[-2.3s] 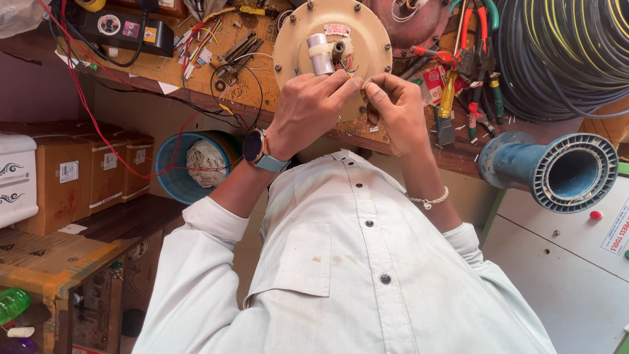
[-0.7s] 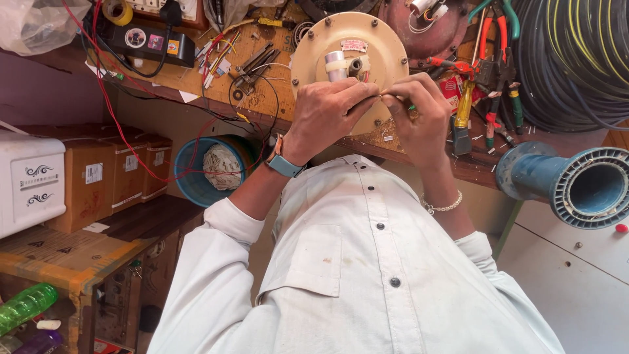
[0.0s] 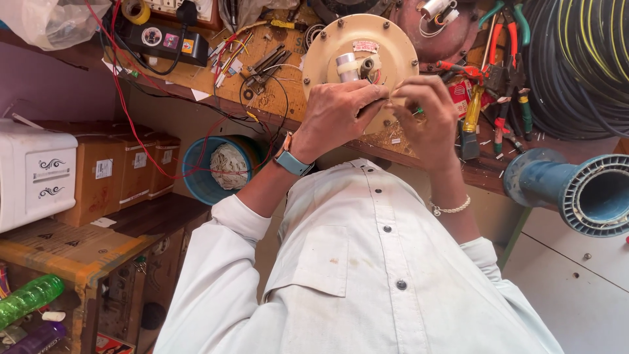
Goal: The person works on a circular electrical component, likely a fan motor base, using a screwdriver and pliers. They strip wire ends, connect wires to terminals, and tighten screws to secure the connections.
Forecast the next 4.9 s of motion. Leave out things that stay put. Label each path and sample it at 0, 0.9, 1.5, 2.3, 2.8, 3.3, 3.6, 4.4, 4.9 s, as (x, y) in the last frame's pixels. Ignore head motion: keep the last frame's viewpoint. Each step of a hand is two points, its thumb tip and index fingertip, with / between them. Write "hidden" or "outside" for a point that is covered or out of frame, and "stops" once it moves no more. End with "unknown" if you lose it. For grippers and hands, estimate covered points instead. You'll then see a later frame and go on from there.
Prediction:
right hand: (390, 103)/(400, 89) (389, 102)/(397, 97) (388, 106)/(397, 99) (395, 103)/(388, 113) (392, 102)/(397, 96) (399, 103)/(410, 94) (388, 104)/(397, 98) (413, 91)/(409, 93) (389, 99)/(397, 95)

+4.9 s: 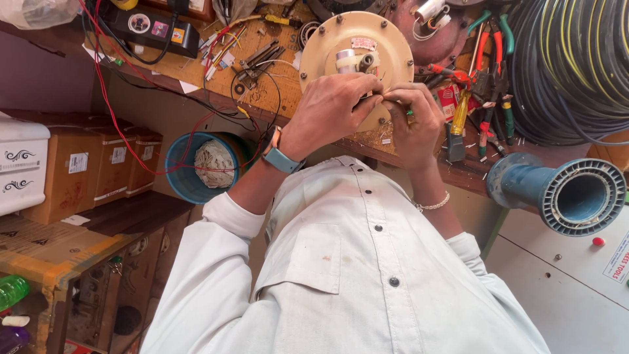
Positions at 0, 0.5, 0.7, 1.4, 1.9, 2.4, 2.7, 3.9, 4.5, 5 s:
cream ceiling fan motor with capacitor: (357, 66) (357, 66) (357, 66) (357, 66) (357, 66) (357, 66) (357, 66) (368, 73) (355, 53) (344, 57)
thin white lead wire: (382, 95) (389, 91) (389, 90) (387, 87) (384, 84) (370, 88) (372, 93) (374, 109) (372, 96) (372, 96)
left hand: (379, 99)/(377, 90) (382, 97)/(381, 85) (382, 95)/(383, 82) (377, 94)/(378, 79) (371, 90)/(376, 74) (367, 91)/(382, 45) (372, 94)/(393, 46) (338, 74)/(324, 9) (356, 23)/(354, 8) (348, 70)/(368, 29)
right hand: (384, 97)/(392, 93) (391, 89)/(396, 88) (392, 89)/(391, 88) (391, 96)/(384, 89) (386, 115)/(382, 88) (382, 98)/(381, 85) (379, 100)/(380, 89) (390, 89)/(396, 86) (414, 111)/(416, 104) (407, 111)/(400, 106)

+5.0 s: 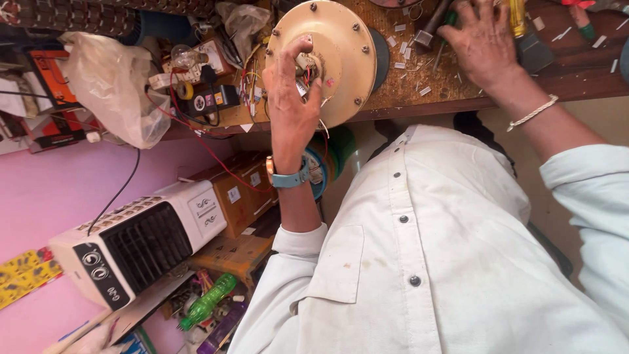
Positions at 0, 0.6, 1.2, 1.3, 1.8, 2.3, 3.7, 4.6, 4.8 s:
cream ceiling fan motor with capacitor: (319, 64) (325, 71) (326, 68) (324, 69) (323, 67) (323, 69) (323, 78) (320, 71) (320, 61)
green-handled screwdriver: (446, 29) (405, 69) (386, 66) (384, 66) (377, 63) (369, 72) (360, 70) (363, 63) (365, 61)
left hand: (322, 79)/(308, 40) (315, 81)/(292, 35) (311, 85)/(282, 36) (313, 86)/(281, 36) (308, 86)/(286, 40) (308, 86)/(284, 38) (310, 91)/(290, 45) (309, 81)/(261, 44) (307, 76)/(259, 43)
right hand: (461, 37)/(448, 36) (387, 79)/(390, 63) (360, 82)/(362, 65) (358, 82)/(359, 65) (352, 82)/(355, 63) (347, 97)/(354, 74) (345, 78)/(362, 71) (338, 90)/(339, 56) (331, 83)/(347, 68)

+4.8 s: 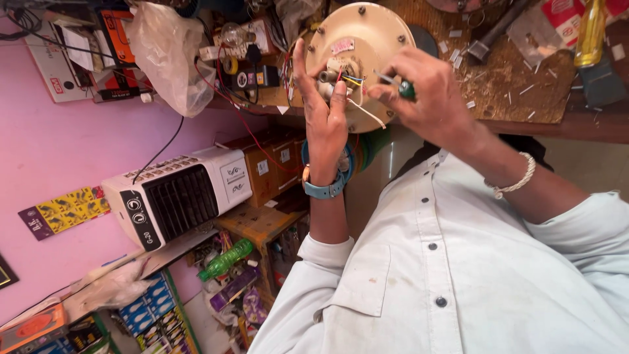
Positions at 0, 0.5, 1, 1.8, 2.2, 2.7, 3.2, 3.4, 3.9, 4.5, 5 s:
green-handled screwdriver: (401, 88) (384, 84) (395, 59) (390, 68) (385, 73) (388, 74) (386, 73) (385, 72) (388, 59) (388, 58) (494, 51)
left hand: (342, 82)/(297, 45) (337, 80)/(295, 47) (333, 82)/(293, 50) (356, 98)/(357, 93) (361, 97)/(317, 61) (368, 99)/(314, 57) (366, 103)/(307, 56) (369, 105)/(311, 56) (366, 101)/(308, 52) (364, 83)/(309, 38) (352, 86)/(315, 30)
right hand: (366, 94)/(385, 79) (363, 73)/(353, 51) (359, 67)/(364, 44) (364, 74)/(367, 61) (361, 77)/(360, 66) (370, 81)/(368, 70) (368, 80)/(365, 70) (366, 78)/(362, 68) (366, 74)/(377, 33) (373, 65)/(368, 45) (483, 57)/(522, 13)

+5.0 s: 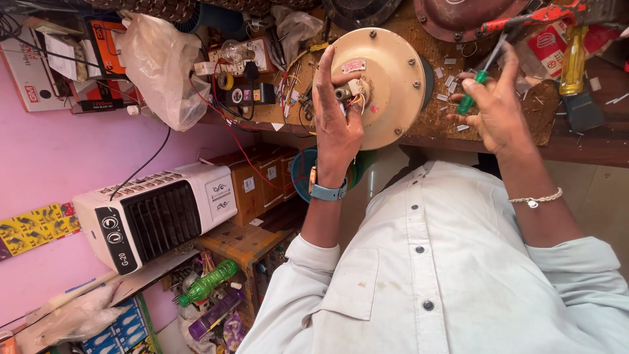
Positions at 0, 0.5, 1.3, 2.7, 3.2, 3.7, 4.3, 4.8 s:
cream ceiling fan motor with capacitor: (371, 88) (372, 89) (368, 90) (367, 91) (366, 90) (369, 75) (362, 92) (358, 94)
green-handled screwdriver: (479, 82) (520, 66) (429, 77) (413, 80) (407, 71) (412, 53) (404, 43) (399, 45)
left hand: (354, 105)/(326, 51) (354, 105)/(320, 51) (356, 106)/(328, 54) (352, 107)/(318, 59) (351, 105)/(316, 58) (351, 91)/(317, 39) (353, 100)/(309, 54) (349, 97)/(305, 50)
right hand: (469, 87)/(503, 51) (499, 86)/(515, 51) (415, 77)/(452, 37) (402, 77)/(430, 65) (390, 73)/(416, 40) (409, 58)/(423, 20) (391, 50)/(403, 3) (389, 56)/outside

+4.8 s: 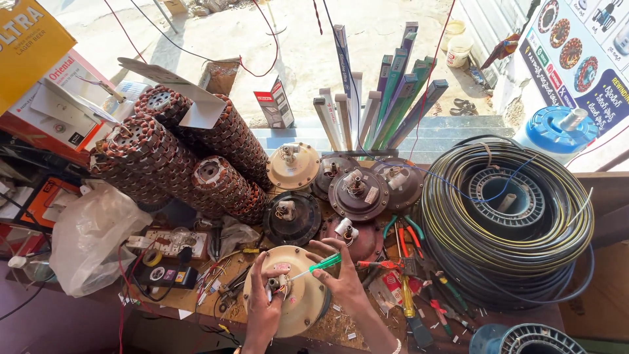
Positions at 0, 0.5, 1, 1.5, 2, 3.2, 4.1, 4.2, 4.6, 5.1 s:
green-handled screwdriver: (318, 266) (318, 273) (316, 274) (316, 270) (319, 274) (391, 319) (394, 304) (395, 310) (349, 289) (321, 297)
left hand: (280, 292)/(261, 252) (281, 294)/(262, 253) (280, 294)/(264, 254) (278, 293)/(264, 254) (283, 296)/(272, 256) (306, 310)/(302, 292) (286, 309)/(281, 303) (287, 307)/(281, 304) (290, 302)/(284, 301) (293, 303)/(288, 297)
right hand: (312, 271)/(323, 244) (312, 272)/(322, 256) (310, 280)/(320, 251) (311, 272)/(322, 246) (319, 266)/(326, 248) (397, 297)/(398, 289) (396, 290)/(397, 287) (396, 290)/(396, 286) (340, 288)/(335, 282) (309, 304)/(299, 291)

